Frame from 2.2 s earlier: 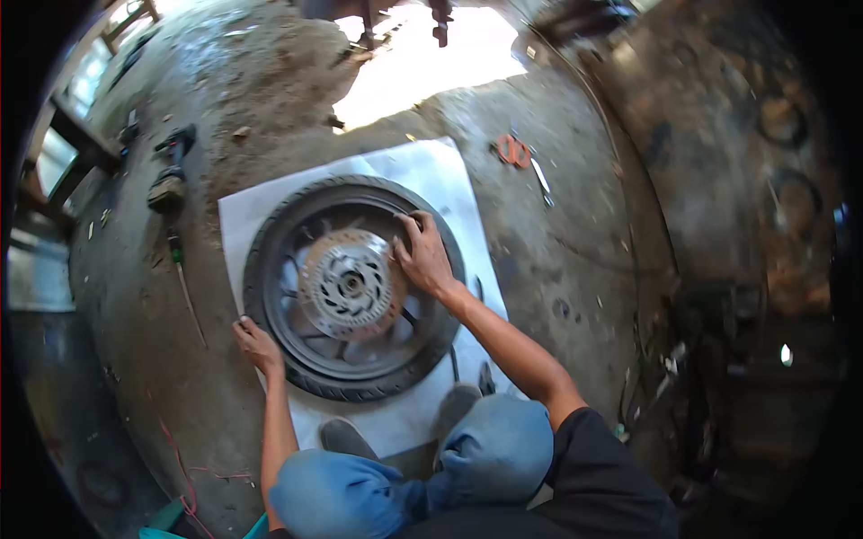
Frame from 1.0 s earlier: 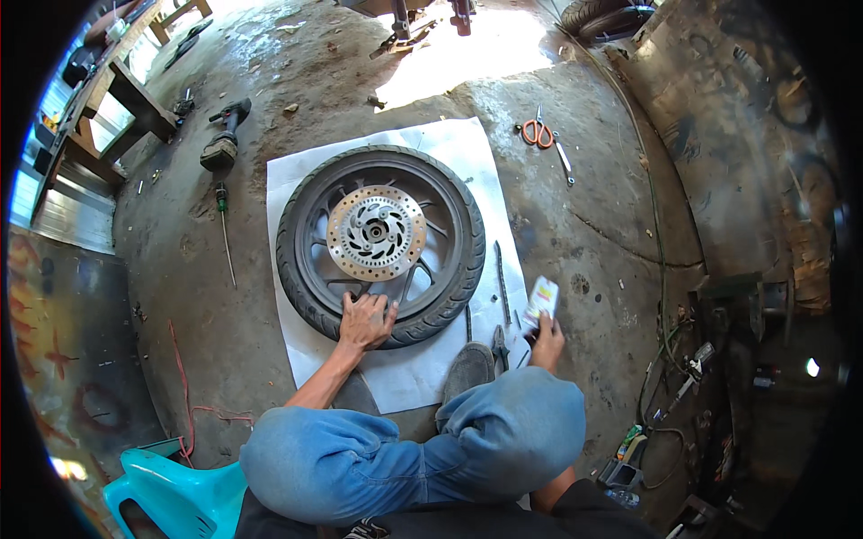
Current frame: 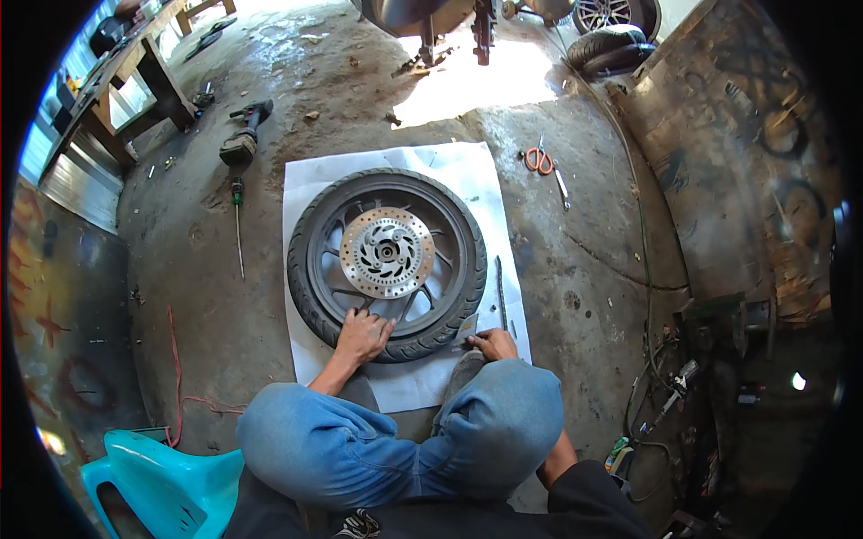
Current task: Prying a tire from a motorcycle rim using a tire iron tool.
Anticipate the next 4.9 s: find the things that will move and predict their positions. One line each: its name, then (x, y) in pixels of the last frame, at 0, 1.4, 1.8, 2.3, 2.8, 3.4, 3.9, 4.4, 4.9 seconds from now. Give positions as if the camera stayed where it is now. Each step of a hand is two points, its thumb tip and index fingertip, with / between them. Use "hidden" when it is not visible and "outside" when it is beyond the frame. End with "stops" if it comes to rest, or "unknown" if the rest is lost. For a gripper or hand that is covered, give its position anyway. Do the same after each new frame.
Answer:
motorcycle wheel with tire and brake disc: (387, 261) (389, 279) stops
orange-handled scissors: (539, 158) (539, 158) (539, 158) (539, 173) (538, 188) (533, 254) (494, 261) (435, 303) (437, 295)
gray plastic card: (467, 330) (386, 259) (352, 261) (339, 250) (326, 256) (382, 235) (400, 241) (397, 238) (417, 252)
left hand: (394, 324)/(383, 328) (362, 250)/(367, 261) (348, 256)/(341, 254) (339, 248)/(328, 252) (317, 246)/(321, 250) (375, 230)/(374, 229) (390, 235)/(393, 233) (389, 235)/(390, 235) (409, 249)/(406, 247)
right hand: (469, 339)/(474, 340) (402, 278)/(400, 272) (466, 235)/(468, 219) (549, 166)/(543, 149) (537, 204)/(550, 205) (526, 265)/(523, 258) (487, 282)/(491, 277) (420, 333)/(437, 297) (418, 304)/(429, 283)

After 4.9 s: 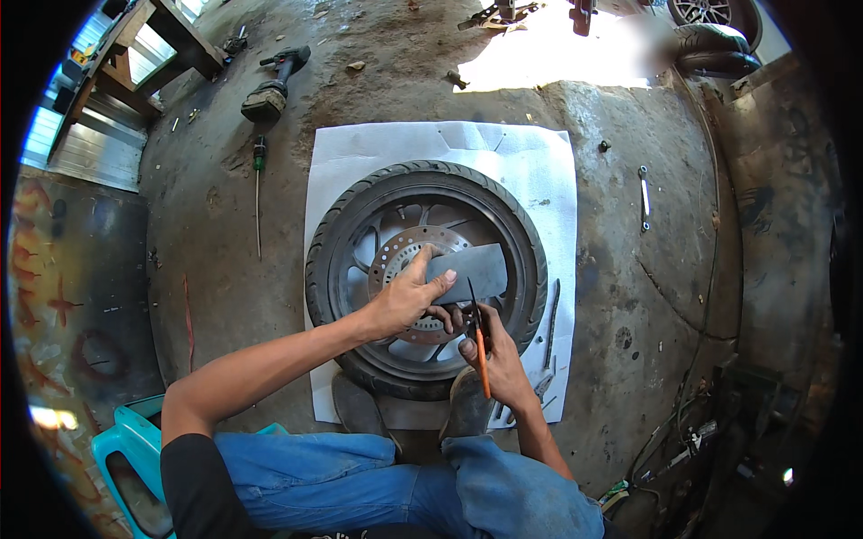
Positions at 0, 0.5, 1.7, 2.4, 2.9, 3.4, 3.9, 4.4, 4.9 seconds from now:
orange-handled scissors: (479, 340) (478, 341) (483, 359) (482, 362) (478, 371) (483, 370) (572, 387) (589, 391) (584, 401)
gray plastic card: (465, 274) (464, 280) (475, 305) (474, 314) (466, 322) (448, 327) (376, 276) (407, 200) (404, 194)
left hand: (455, 272)/(452, 260) (452, 278)/(450, 267) (467, 309)/(465, 289) (466, 315)/(462, 304) (461, 326)/(459, 302) (457, 326)/(454, 312) (370, 271)/(371, 266) (396, 195)/(390, 189) (392, 192)/(396, 199)
right hand: (454, 345)/(474, 307) (458, 340)/(475, 311) (463, 348)/(483, 367) (463, 345)/(479, 365) (457, 348)/(468, 361) (463, 354)/(470, 373) (568, 386)/(570, 392) (578, 394)/(595, 386) (515, 397)/(523, 389)

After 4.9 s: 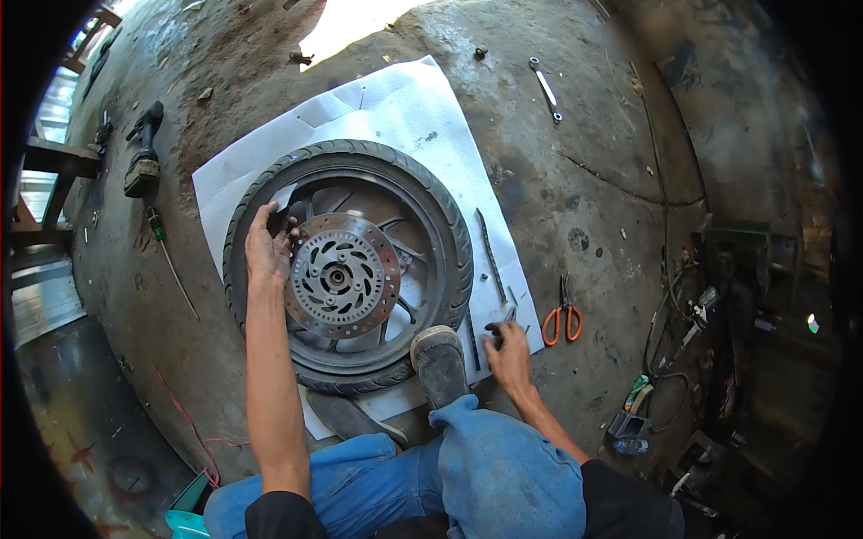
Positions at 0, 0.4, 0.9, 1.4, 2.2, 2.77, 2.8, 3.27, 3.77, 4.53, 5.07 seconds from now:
gray plastic card: (282, 198) (268, 199) (290, 186) (282, 178) (284, 181) (286, 171) (285, 172) (282, 175) (283, 175) (282, 183) (290, 174)
steel tire iron: (473, 344) (475, 331) (502, 245) (324, 139) (278, 151) (267, 146) (266, 147) (270, 125) (266, 148) (278, 163) (290, 146)
left hand: (269, 202)/(278, 206) (267, 209)/(276, 216) (294, 188)/(305, 197) (289, 165)/(299, 179) (294, 168)/(316, 196) (300, 164)/(319, 176) (299, 165)/(319, 175) (298, 166)/(319, 176) (295, 161)/(326, 177) (296, 165)/(322, 192) (300, 163)/(319, 178)
right hand: (488, 342)/(493, 330) (472, 334)/(482, 316) (513, 269)/(519, 251) (353, 131)/(357, 129) (306, 130)/(320, 122) (299, 123)/(317, 115) (299, 122)/(316, 115) (308, 92)/(323, 90) (293, 114)/(306, 111) (305, 146)/(313, 127) (312, 140)/(329, 122)

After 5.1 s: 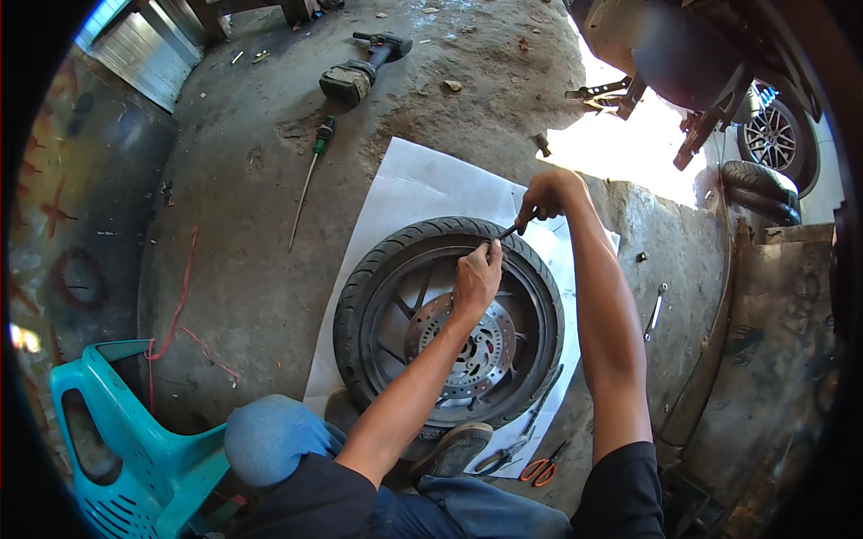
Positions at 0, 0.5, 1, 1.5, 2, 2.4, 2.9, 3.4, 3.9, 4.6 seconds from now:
gray plastic card: (491, 247) (483, 248) (478, 259) (489, 260) stops
steel tire iron: (511, 230) (499, 236) (499, 239) (507, 228) (507, 230) (511, 242) (524, 260) (498, 277) (489, 283) (489, 279)
left hand: (496, 240)/(490, 257) (491, 240)/(488, 255) (480, 256)/(472, 260) (393, 402)/(392, 381) (407, 390)/(399, 375) (407, 387)/(400, 375) (401, 380)/(394, 371) (400, 380)/(395, 373) (397, 378)/(388, 378) (502, 283)/(466, 295)
right hand: (516, 232)/(532, 228) (506, 241)/(521, 231) (503, 240)/(516, 237) (511, 224)/(525, 234) (514, 229)/(529, 232) (515, 244)/(518, 254) (502, 261)/(509, 265) (495, 287)/(501, 292) (488, 291)/(496, 298) (501, 296)/(499, 303)

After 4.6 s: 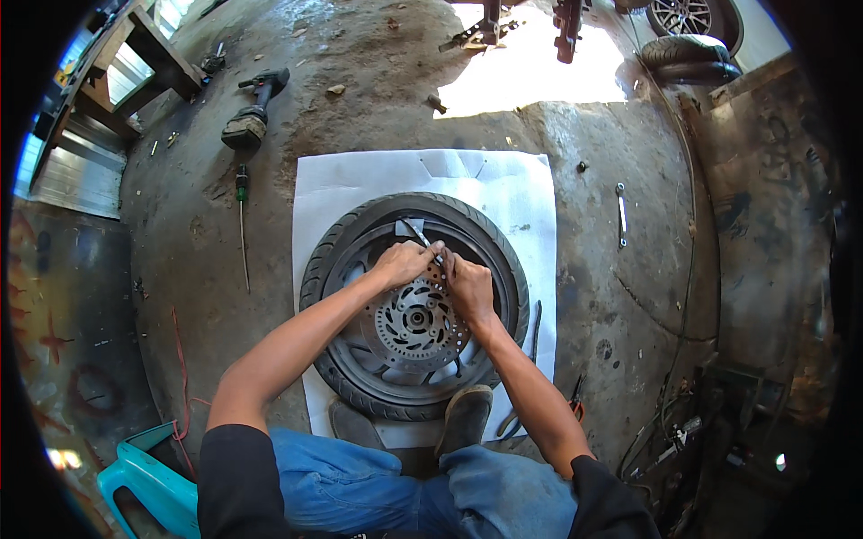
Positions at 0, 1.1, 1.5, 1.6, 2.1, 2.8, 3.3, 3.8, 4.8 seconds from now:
left hand: (442, 243)/(419, 268) (439, 246)/(406, 253) (441, 249)/(418, 263) (439, 250)/(416, 266) (440, 245)/(413, 269) (440, 247)/(416, 266) (434, 253)/(413, 267) (439, 250)/(424, 268) (430, 253)/(413, 265)
right hand: (444, 255)/(448, 263) (450, 246)/(450, 267) (452, 249)/(453, 276) (456, 258)/(454, 278) (475, 295)/(455, 300) (474, 295)/(458, 299) (465, 303)/(453, 306) (464, 302)/(450, 304) (464, 310)/(455, 310)

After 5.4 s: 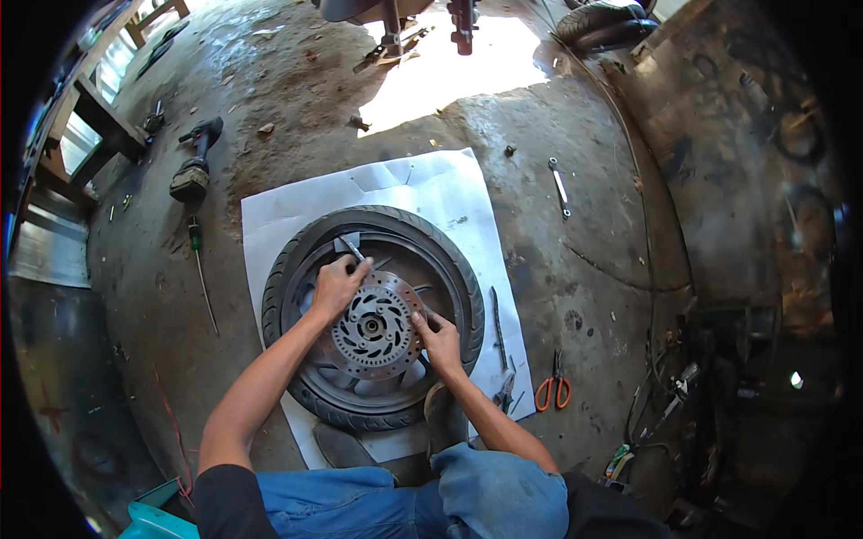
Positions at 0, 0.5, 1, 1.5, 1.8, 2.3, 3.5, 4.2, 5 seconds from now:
steel tire iron: (357, 256) (329, 280) stops
left hand: (369, 265)/(354, 277) (332, 281)/(318, 289) (325, 331)/(324, 337) (337, 401)/(337, 384) (328, 398)/(326, 384) (278, 350)/(273, 353) (293, 349)/(289, 339) (292, 363)/(280, 352) (336, 221)/(323, 211)
right hand: (414, 314)/(411, 321) (413, 314)/(413, 325) (419, 284)/(427, 293) (439, 367)/(444, 356) (439, 363)/(446, 359) (461, 346)/(486, 333) (454, 349)/(455, 341) (504, 368)/(499, 372) (518, 374)/(528, 365)

